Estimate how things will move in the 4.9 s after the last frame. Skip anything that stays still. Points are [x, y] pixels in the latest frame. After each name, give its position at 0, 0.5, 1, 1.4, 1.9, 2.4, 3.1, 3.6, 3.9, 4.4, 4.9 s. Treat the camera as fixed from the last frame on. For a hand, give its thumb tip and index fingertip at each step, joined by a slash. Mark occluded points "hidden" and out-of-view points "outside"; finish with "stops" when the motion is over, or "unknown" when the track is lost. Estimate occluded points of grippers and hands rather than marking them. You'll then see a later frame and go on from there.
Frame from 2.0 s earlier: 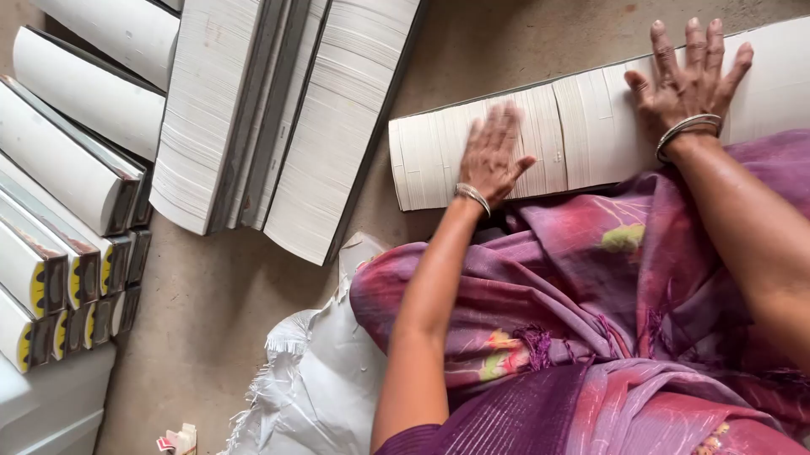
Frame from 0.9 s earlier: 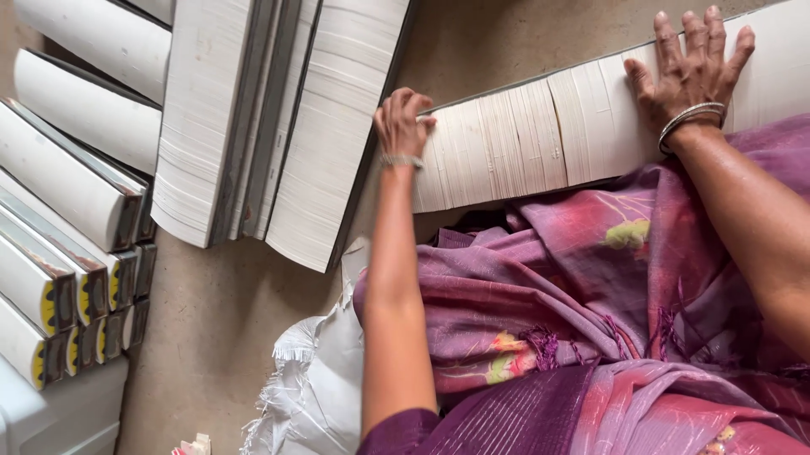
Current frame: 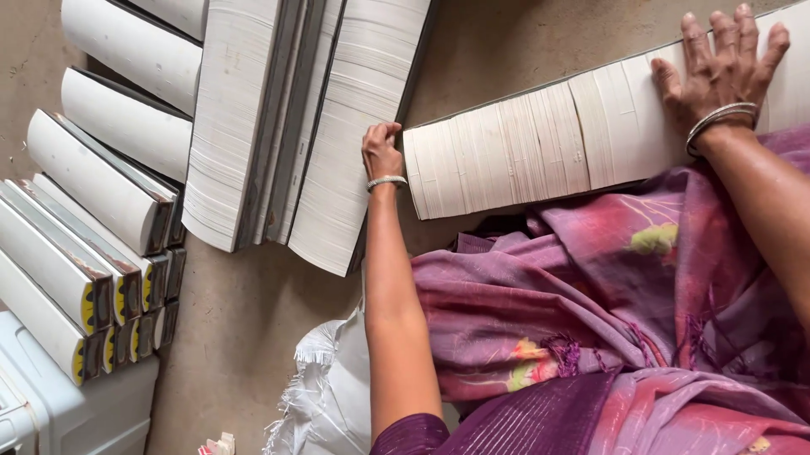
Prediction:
left hand: [390, 137]/[396, 128] [400, 135]/[404, 132] [411, 130]/[416, 126] [422, 135]/[422, 128] [428, 128]/[430, 124] [435, 126]/[434, 121] [452, 118]/[451, 115] [450, 120]/[456, 110] [463, 113]/[464, 112] [479, 106]/[478, 109] [503, 120]/[478, 87]
right hand: [659, 57]/[696, 17] [659, 58]/[695, 14] [662, 62]/[697, 22] [665, 64]/[701, 23] [661, 67]/[697, 26] [650, 75]/[677, 31] [641, 73]/[671, 32] [644, 71]/[675, 33] stops

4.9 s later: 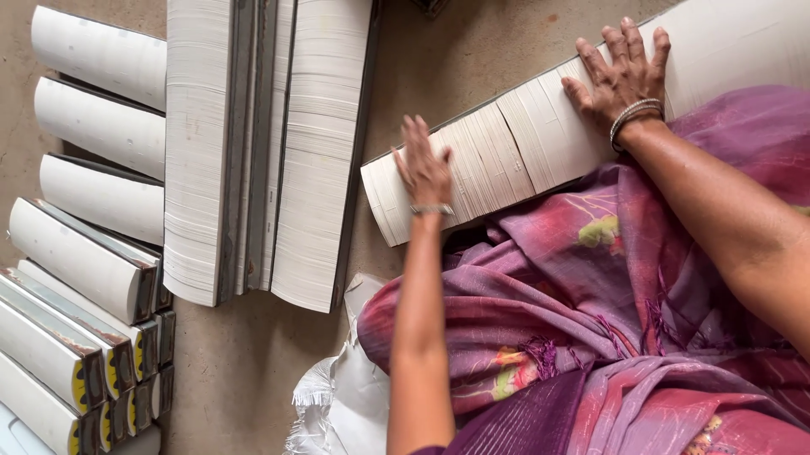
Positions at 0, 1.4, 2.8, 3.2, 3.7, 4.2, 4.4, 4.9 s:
left hand: [447, 142]/[417, 117] [510, 200]/[523, 200] [372, 189]/[361, 200] [373, 196]/[353, 201] [479, 104]/[483, 90] [507, 108]/[504, 108] [510, 115]/[507, 106] [565, 136]/[563, 96]
right hand: [566, 80]/[585, 41] [477, 97]/[478, 56] [675, 18]/outside outside [729, 42]/outside [793, 14]/outside [792, 20]/outside outside

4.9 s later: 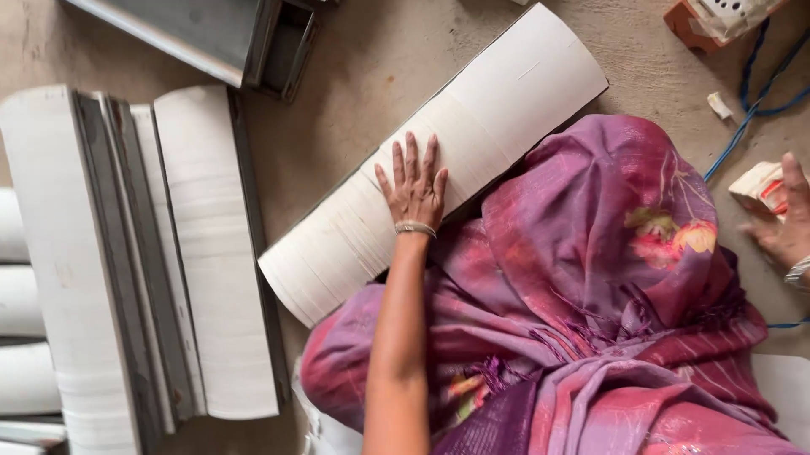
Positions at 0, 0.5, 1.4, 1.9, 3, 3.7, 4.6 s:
rubber-banded bundle of orange and white paper: [767, 192] [620, 190] [295, 185] [135, 318] [127, 374] [168, 282] [347, 128]
left hand: [444, 169]/[430, 137] [439, 235]/[448, 215] [231, 250]/[233, 240] [202, 280]/[203, 268] [154, 393]/[153, 381] [183, 297]/[191, 285] [284, 230]/[271, 225]
right hand: [738, 227]/[795, 157] [473, 101]/[466, 73] [377, 188]/[358, 141] [262, 248]/[226, 228] [224, 317]/[178, 322] [264, 254]/[231, 240] [425, 110]/[401, 67]

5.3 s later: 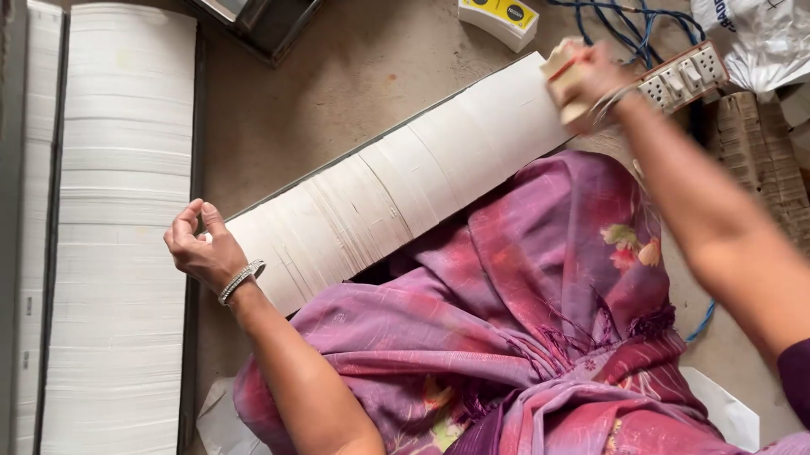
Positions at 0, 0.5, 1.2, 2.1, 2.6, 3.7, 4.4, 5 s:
rubber-banded bundle of orange and white paper: [570, 78] [489, 49] [619, 68] [671, 203] stops
left hand: [206, 205]/[201, 206] [199, 208]/[195, 208] [440, 162]/[437, 132] [458, 78]/[454, 79] [454, 81]/[443, 96] [490, 126]/[471, 92] [431, 104]/[426, 106] [484, 151]/[459, 96]
right hand: [571, 86]/[596, 39] [490, 94]/[497, 42] [602, 111]/[623, 61] [528, 154]/[526, 167] [513, 188]/[516, 192] [517, 132]/[519, 107] [522, 112]/[521, 100] [503, 119]/[515, 105]

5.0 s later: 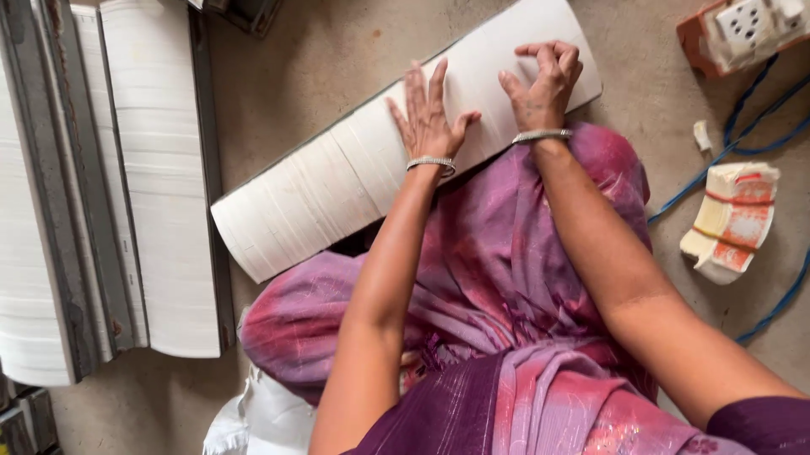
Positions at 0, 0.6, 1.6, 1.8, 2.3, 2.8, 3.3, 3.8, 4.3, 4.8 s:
left hand: [484, 117]/[442, 55] [493, 148]/[435, 68] [432, 48]/[434, 44] [436, 49]/[434, 49] [440, 51]/[436, 49] stops
right hand: [506, 76]/[522, 54] [520, 76]/[537, 59] [489, 151]/[509, 152] [490, 148]/[507, 149] [508, 144]/[507, 114] [500, 131]/[488, 122] [494, 148]/[493, 119] [496, 135]/[497, 112] [498, 141]/[505, 110] [519, 133]/[519, 121]

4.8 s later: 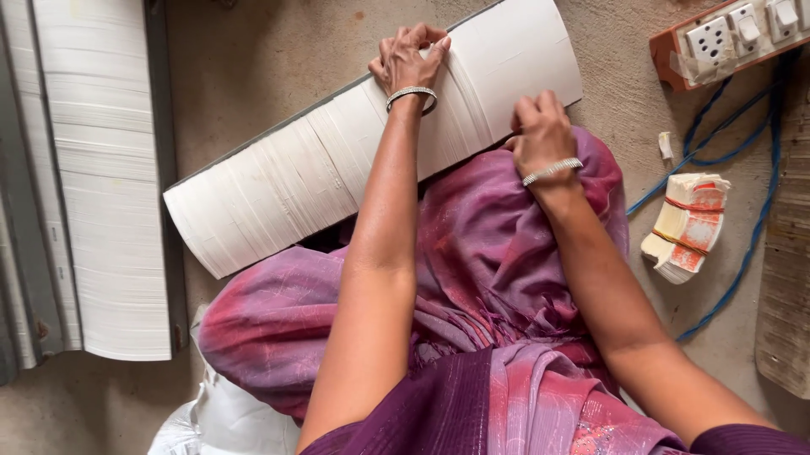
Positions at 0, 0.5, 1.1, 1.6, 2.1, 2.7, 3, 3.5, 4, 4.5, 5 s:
left hand: [449, 43]/[441, 42] [445, 50]/[440, 54] [451, 52]/[451, 44] [482, 126]/[491, 94] [479, 159]/[492, 132] [471, 163]/[496, 134] [469, 168]/[497, 138] [484, 149]/[501, 120] [492, 128]/[494, 117] [487, 149]/[507, 116] [481, 137]/[486, 113]
right hand: [519, 139]/[521, 126] [512, 122]/[507, 122] [528, 87]/[539, 87] [536, 78]/[549, 79] [525, 95]/[525, 76] [471, 29]/[457, 27] [481, 27]/[455, 24] [469, 22]/[456, 25] [459, 27]/[451, 29] [460, 26]/[447, 22] [455, 47]/[449, 41]

